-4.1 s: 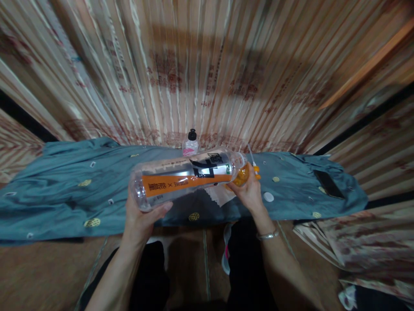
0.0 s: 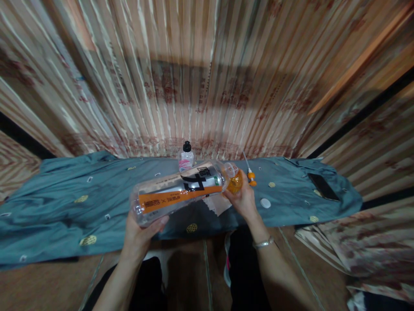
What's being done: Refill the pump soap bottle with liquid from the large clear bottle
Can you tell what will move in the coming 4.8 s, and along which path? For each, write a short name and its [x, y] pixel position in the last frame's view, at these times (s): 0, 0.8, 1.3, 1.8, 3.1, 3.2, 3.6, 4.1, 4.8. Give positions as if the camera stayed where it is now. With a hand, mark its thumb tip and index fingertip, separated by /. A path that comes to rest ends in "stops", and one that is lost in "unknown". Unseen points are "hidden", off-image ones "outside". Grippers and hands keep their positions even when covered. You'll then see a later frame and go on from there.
left hand: [168, 214]/[155, 199] [171, 212]/[150, 192] [169, 215]/[151, 196] [170, 217]/[151, 200] unknown

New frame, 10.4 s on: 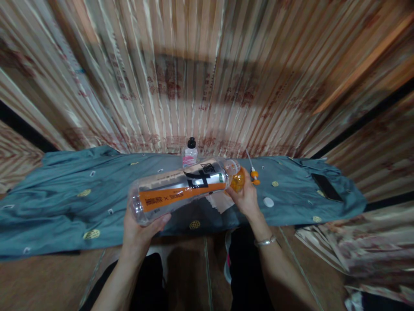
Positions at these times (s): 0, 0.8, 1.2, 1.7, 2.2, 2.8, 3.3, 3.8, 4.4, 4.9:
left hand: [171, 214]/[151, 202] [171, 213]/[151, 197] [173, 211]/[151, 199] [173, 212]/[151, 198] [171, 212]/[149, 195] [168, 215]/[146, 196] [167, 215]/[146, 192] [166, 214]/[146, 196] [166, 215]/[145, 199] [165, 215]/[144, 199]

